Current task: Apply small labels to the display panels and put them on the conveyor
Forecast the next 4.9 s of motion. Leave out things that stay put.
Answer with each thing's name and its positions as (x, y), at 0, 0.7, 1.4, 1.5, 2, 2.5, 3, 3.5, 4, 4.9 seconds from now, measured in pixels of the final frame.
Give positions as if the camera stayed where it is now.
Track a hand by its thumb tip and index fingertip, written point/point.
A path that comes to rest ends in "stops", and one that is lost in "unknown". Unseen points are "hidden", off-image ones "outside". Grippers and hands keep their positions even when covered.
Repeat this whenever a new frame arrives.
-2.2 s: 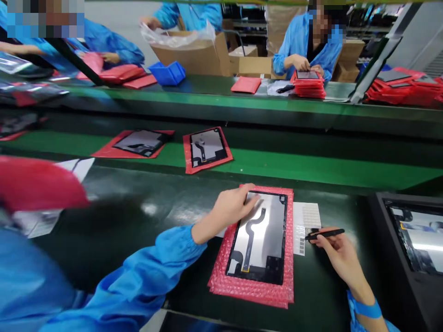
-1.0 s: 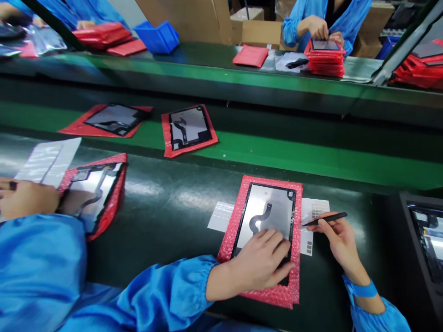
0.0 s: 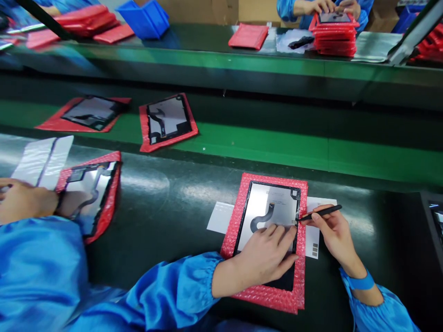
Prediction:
black tweezers: (320, 213) (327, 211) (345, 202) (346, 202) (345, 201) (346, 199) (326, 203) (274, 203) (272, 203) (295, 205)
left hand: (296, 257)/(295, 229) (297, 259)/(294, 223) (322, 247)/(319, 213) stops
right hand: (314, 214)/(315, 212) (322, 211)/(323, 208) (336, 203)/(338, 199) (337, 203)/(339, 199) (336, 202)/(339, 198) (336, 199)/(339, 197) (319, 202)/(321, 200) (262, 201)/(268, 202) (261, 201)/(267, 201) (284, 203)/(290, 202)

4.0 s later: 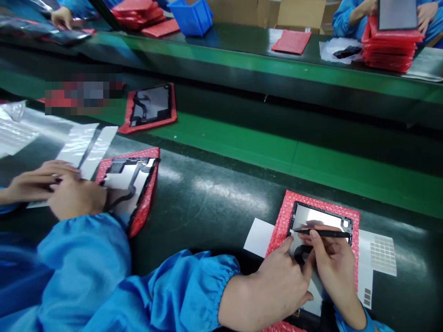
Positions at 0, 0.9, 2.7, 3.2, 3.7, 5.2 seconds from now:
black tweezers: (323, 233) (356, 243) hidden hidden (436, 251) (403, 291)
display panel with flex cable: (315, 254) (311, 266) (308, 139) stops
display panel with flex cable: hidden hidden outside outside (401, 292) (308, 255)
red bubble-wrap sleeve: (311, 258) (313, 276) (315, 150) stops
left hand: (313, 298)/(307, 254) (294, 248)/(283, 250) outside outside outside/(376, 273) outside/(360, 293)
right hand: (313, 230)/(312, 227) (346, 240)/(344, 235) outside/(424, 237) outside/(424, 236) (440, 242)/(419, 237) (392, 290)/(387, 279)

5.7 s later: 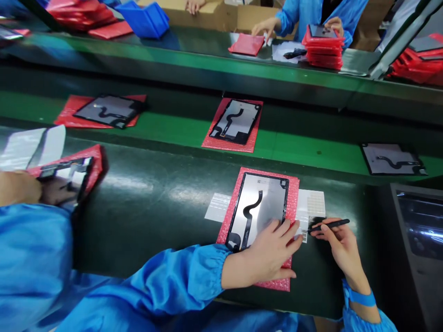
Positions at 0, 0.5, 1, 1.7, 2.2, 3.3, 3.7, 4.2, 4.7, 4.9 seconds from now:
black tweezers: (329, 225) (308, 199) (304, 200) (320, 198) (331, 197) (330, 194) (292, 196) (263, 192) stops
left hand: (296, 278)/(301, 236) (285, 244)/(278, 233) (281, 241)/(282, 217) (283, 241)/(282, 210) (308, 242)/(305, 210) (305, 240)/(304, 209) (270, 259)/(269, 216) (262, 246)/(260, 221) (258, 238)/(258, 224) (255, 235)/(256, 222)
right hand: (322, 225)/(323, 223) (303, 198)/(306, 197) (298, 199)/(301, 199) (313, 196)/(315, 196) (322, 198)/(325, 195) (325, 194)/(328, 193) (286, 194)/(290, 196) (251, 189)/(260, 192) stops

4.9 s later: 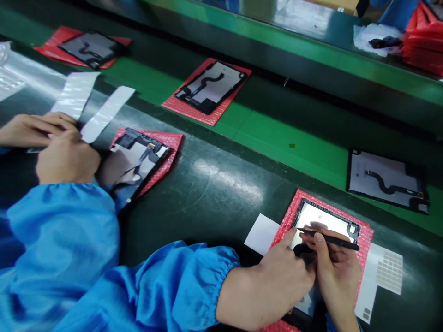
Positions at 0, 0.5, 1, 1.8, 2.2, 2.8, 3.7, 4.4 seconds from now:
black tweezers: (329, 239) (361, 253) (406, 276) (408, 276) (409, 276) (424, 277) (398, 315) (399, 313)
display panel with flex cable: (320, 254) (315, 275) (323, 294) (315, 121) (338, 128) stops
display panel with flex cable: (388, 181) (388, 181) (388, 181) (388, 181) (314, 155) (325, 155) (299, 257) (304, 257)
red bubble-wrap sleeve: (318, 260) (309, 276) (319, 304) (329, 140) (395, 171) stops
left hand: (302, 284)/(305, 266) (307, 267)/(293, 255) (284, 237)/(282, 242) (274, 99)/(269, 94) (315, 131)/(312, 126) (327, 157)/(324, 137) (301, 321)/(312, 301) outside/(352, 313)
right hand: (316, 232)/(316, 231) (354, 247)/(351, 242) (398, 270)/(391, 259) unknown

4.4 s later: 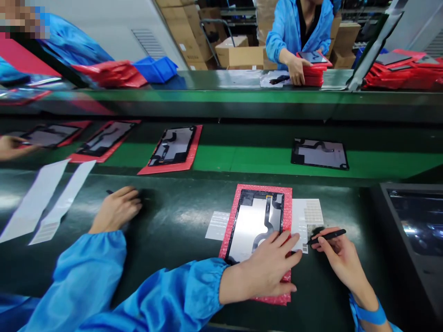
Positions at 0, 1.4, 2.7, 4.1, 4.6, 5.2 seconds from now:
black tweezers: (327, 237) (326, 237) (336, 232) (292, 202) (292, 202) (327, 202)
display panel with flex cable: (256, 231) (255, 235) (243, 226) (251, 219) stops
left hand: (296, 293)/(300, 254) (267, 213)/(267, 193) (202, 258)/(217, 217) (278, 244)/(278, 221) (278, 244)/(276, 218) (279, 238)/(276, 217)
right hand: (319, 238)/(320, 234) (325, 237)/(320, 234) (337, 232)/(333, 227) (286, 203)/(290, 201) (285, 203)/(289, 201) (322, 203)/(325, 201)

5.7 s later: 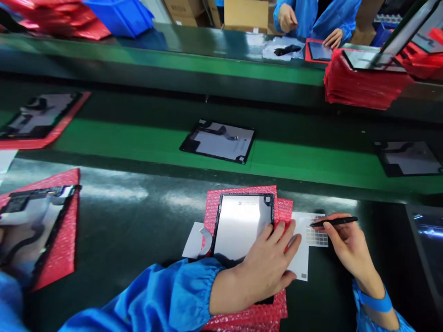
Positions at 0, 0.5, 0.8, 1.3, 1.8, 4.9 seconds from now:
black tweezers: (334, 222) (335, 219) (308, 217) (244, 210) (241, 211) (337, 230)
display panel with flex cable: (218, 140) (218, 140) (218, 140) (218, 140) (218, 140) (252, 235)
left hand: (297, 274)/(299, 236) (298, 281)/(298, 240) (263, 300)/(258, 245) (251, 284)/(247, 234) (247, 289)/(242, 236) outside/(93, 189)
right hand: (324, 224)/(327, 219) (329, 220)/(332, 217) (299, 217)/(306, 210) (233, 211)/(245, 208) (229, 212)/(241, 211) (336, 231)/(336, 219)

